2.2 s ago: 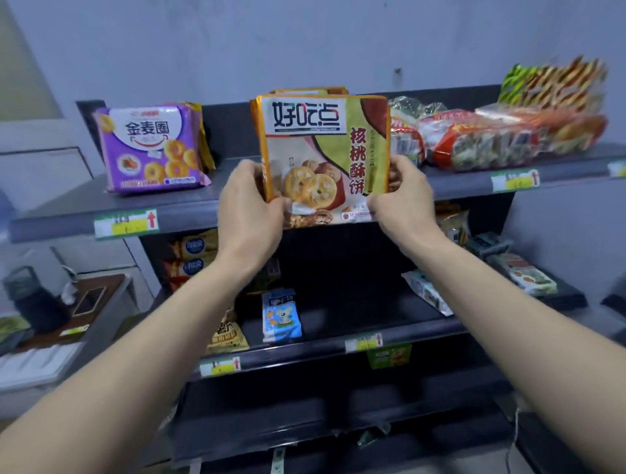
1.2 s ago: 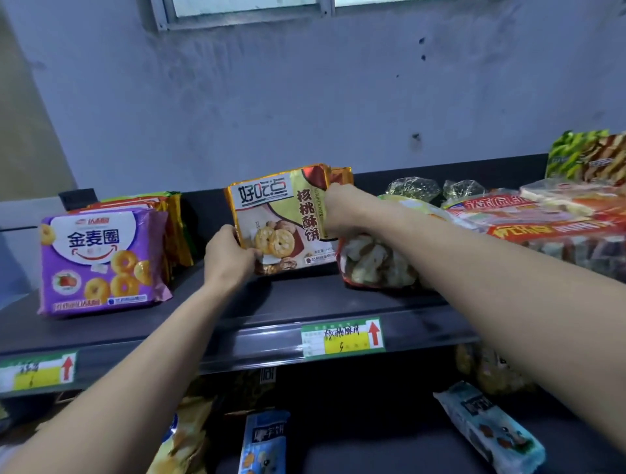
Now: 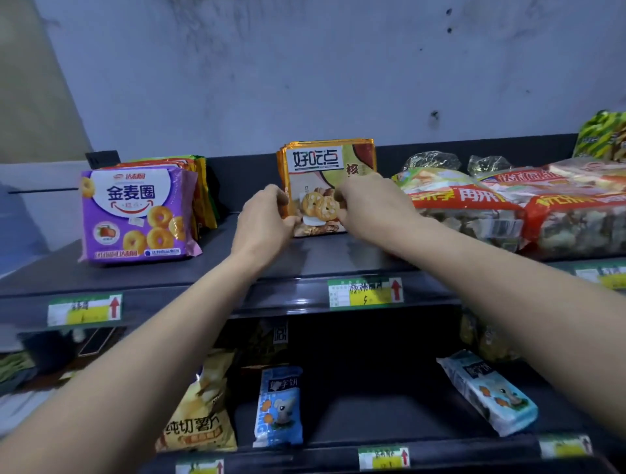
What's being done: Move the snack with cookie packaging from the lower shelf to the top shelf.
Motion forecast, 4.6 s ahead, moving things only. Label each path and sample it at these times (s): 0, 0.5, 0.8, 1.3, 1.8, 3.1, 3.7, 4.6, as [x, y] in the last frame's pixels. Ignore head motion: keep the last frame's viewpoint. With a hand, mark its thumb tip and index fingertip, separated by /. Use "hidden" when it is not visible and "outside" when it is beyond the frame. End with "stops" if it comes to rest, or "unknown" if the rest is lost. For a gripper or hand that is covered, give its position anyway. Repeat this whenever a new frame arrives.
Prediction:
orange-edged walnut cookie pack: [329, 188] [328, 220] stops
orange-edged walnut cookie pack: [266, 340] [266, 340] [266, 340] [266, 340] [264, 343] [370, 393] [374, 386] [346, 434]
left hand: [298, 216]/[287, 203] [271, 389]/[268, 383] [255, 413]/[252, 405] [252, 375]/[257, 368] [249, 366]/[253, 371] [336, 401]/[327, 378] [354, 376]/[342, 366] [303, 472]/[272, 435]
right hand: [347, 204]/[341, 203] [310, 388]/[309, 377] [305, 410]/[309, 399] [302, 367]/[299, 361] [277, 360]/[282, 355] [412, 378]/[401, 368] [397, 397]/[395, 406] [405, 438]/[423, 461]

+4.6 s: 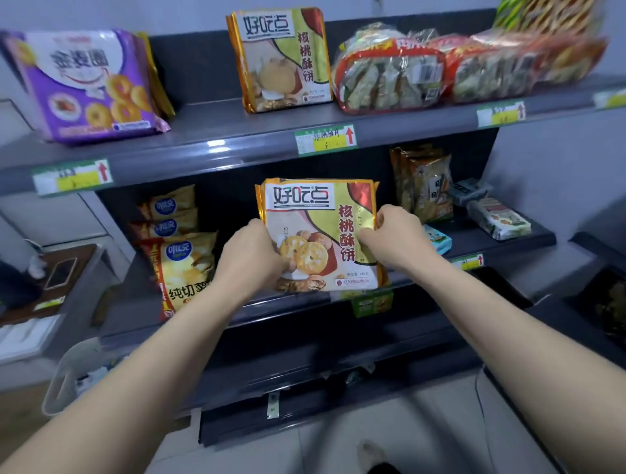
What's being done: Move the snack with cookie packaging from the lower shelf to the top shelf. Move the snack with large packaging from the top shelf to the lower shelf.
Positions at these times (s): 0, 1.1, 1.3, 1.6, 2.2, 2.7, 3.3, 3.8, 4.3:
orange-edged walnut cookie pack: [321, 236] [279, 79] [282, 77] [283, 73] [276, 75] stops
green-label pie bag with gold top: [389, 72] [389, 72] [389, 72] [389, 72] [381, 90] [387, 47] [401, 9] [421, 112] [368, 236]
left hand: [293, 258]/[268, 241] [263, 84]/[248, 76] [263, 83]/[248, 73] [270, 57]/[249, 38] [375, 31]/[350, 76] outside/[371, 8] [372, 63]/[357, 10] [371, 179]/[369, 131] [348, 284]/[346, 250]
right hand: [360, 227]/[373, 232] [329, 55]/[334, 55] [327, 54]/[331, 52] [334, 38]/[335, 44] [403, 26]/[422, 54] outside/[425, 26] [429, 48]/[430, 48] [444, 172]/[440, 146] [395, 274]/[399, 245]

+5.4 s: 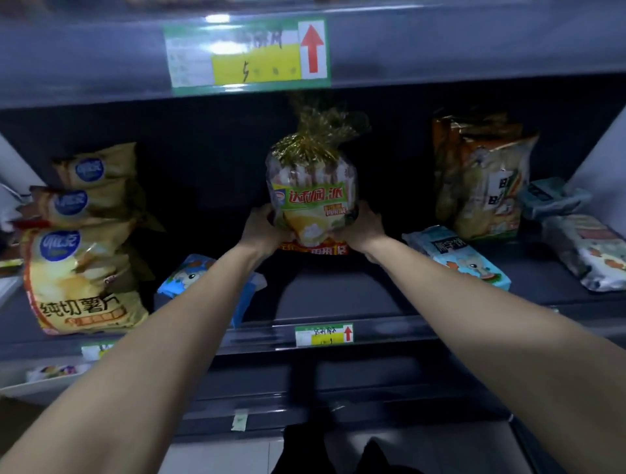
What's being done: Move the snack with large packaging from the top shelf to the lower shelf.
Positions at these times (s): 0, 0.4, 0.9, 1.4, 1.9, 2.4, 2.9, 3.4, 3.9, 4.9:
green-label pie bag with gold top: [313, 198] [305, 187] [304, 185] [316, 199] [316, 199] [316, 199] [316, 199] [316, 199] [316, 199] hidden
red-label pie bag with gold top: hidden hidden hidden hidden hidden outside outside hidden [410, 294] [310, 221]
left hand: [296, 238]/[288, 214] [289, 221]/[283, 200] [284, 218]/[271, 207] [316, 249]/[314, 222] unknown
right hand: [323, 229]/[353, 205] [316, 217]/[339, 197] [321, 224]/[339, 210] [359, 240]/[356, 213] unknown

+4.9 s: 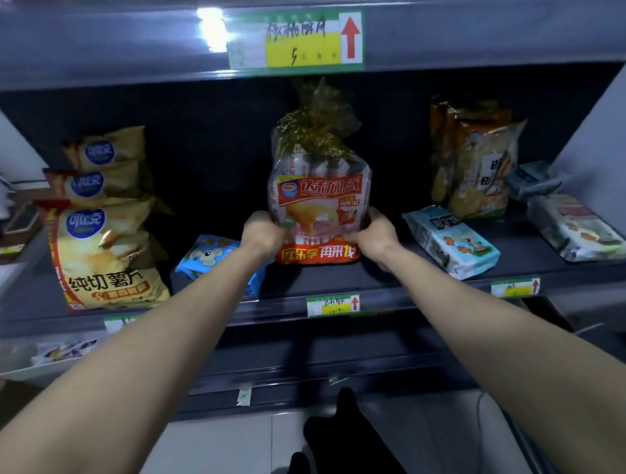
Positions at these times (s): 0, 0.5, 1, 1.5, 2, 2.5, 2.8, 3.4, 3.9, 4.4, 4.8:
red-label pie bag with gold top: [319, 200] [313, 194] [341, 230] stops
orange pie bag: outside outside outside outside outside [608, 5] [584, 6] outside outside [412, 200] [340, 239]
left hand: [299, 226]/[288, 227] [289, 219]/[278, 223] [307, 237]/[300, 217] [600, 130]/[615, 49] outside outside outside outside outside [347, 340]/[317, 278] [286, 315]/[277, 275]
right hand: [343, 233]/[354, 213] [340, 226]/[352, 210] [341, 240]/[350, 219] outside outside outside outside outside outside [492, 329]/[522, 267] [378, 303]/[389, 262]

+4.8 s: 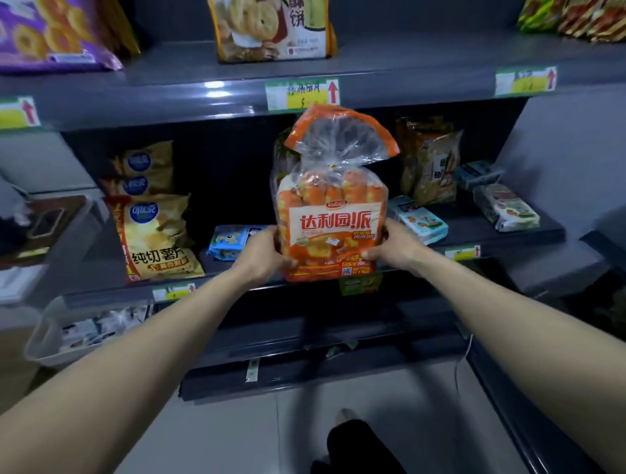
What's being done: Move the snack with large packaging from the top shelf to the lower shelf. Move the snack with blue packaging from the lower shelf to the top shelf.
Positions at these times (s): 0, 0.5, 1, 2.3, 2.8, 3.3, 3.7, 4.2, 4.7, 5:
orange pie bag: [331, 221] [316, 215] stops
light blue bear biscuit pack: [418, 219] [418, 219] [418, 219] [416, 219] [412, 216] [445, 210] [515, 188] outside outside outside
left hand: [298, 263]/[290, 239] [290, 237]/[281, 228] [283, 234]/[275, 226] [418, 218]/[409, 224] [413, 233]/[413, 232] [444, 231]/[439, 229] [512, 220]/[507, 212] [568, 25]/[580, 10] [452, 13]/[459, 14] [433, 16]/[440, 9]
right hand: [358, 255]/[365, 230] [343, 237]/[349, 220] [342, 233]/[351, 218] [433, 217]/[442, 219] [432, 225]/[431, 223] [471, 231]/[469, 223] [551, 223]/[547, 210] [607, 33]/[611, 14] [493, 21]/[498, 11] [468, 17]/[470, 2]

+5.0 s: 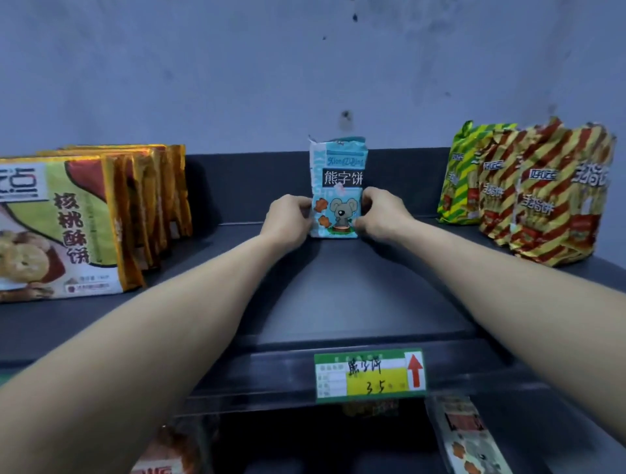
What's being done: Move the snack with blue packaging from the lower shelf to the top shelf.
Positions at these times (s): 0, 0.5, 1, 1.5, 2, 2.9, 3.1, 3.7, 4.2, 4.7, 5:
cream bear biscuit pack: [468, 437] [468, 437] [468, 437] [468, 437] [468, 437] [471, 447] [479, 466] outside [448, 308] [348, 210] [343, 198]
left hand: [313, 219]/[324, 210] [311, 221]/[311, 215] [298, 205]/[298, 193] [425, 302]/[439, 299] outside outside outside outside outside/[416, 466] [321, 250]/[333, 251] [319, 232]/[326, 229]
right hand: [356, 220]/[355, 207] [353, 225]/[346, 213] [365, 221]/[356, 219] [445, 291]/[425, 295] outside outside outside outside [507, 458]/[547, 462] [377, 248]/[381, 248] [362, 226]/[369, 226]

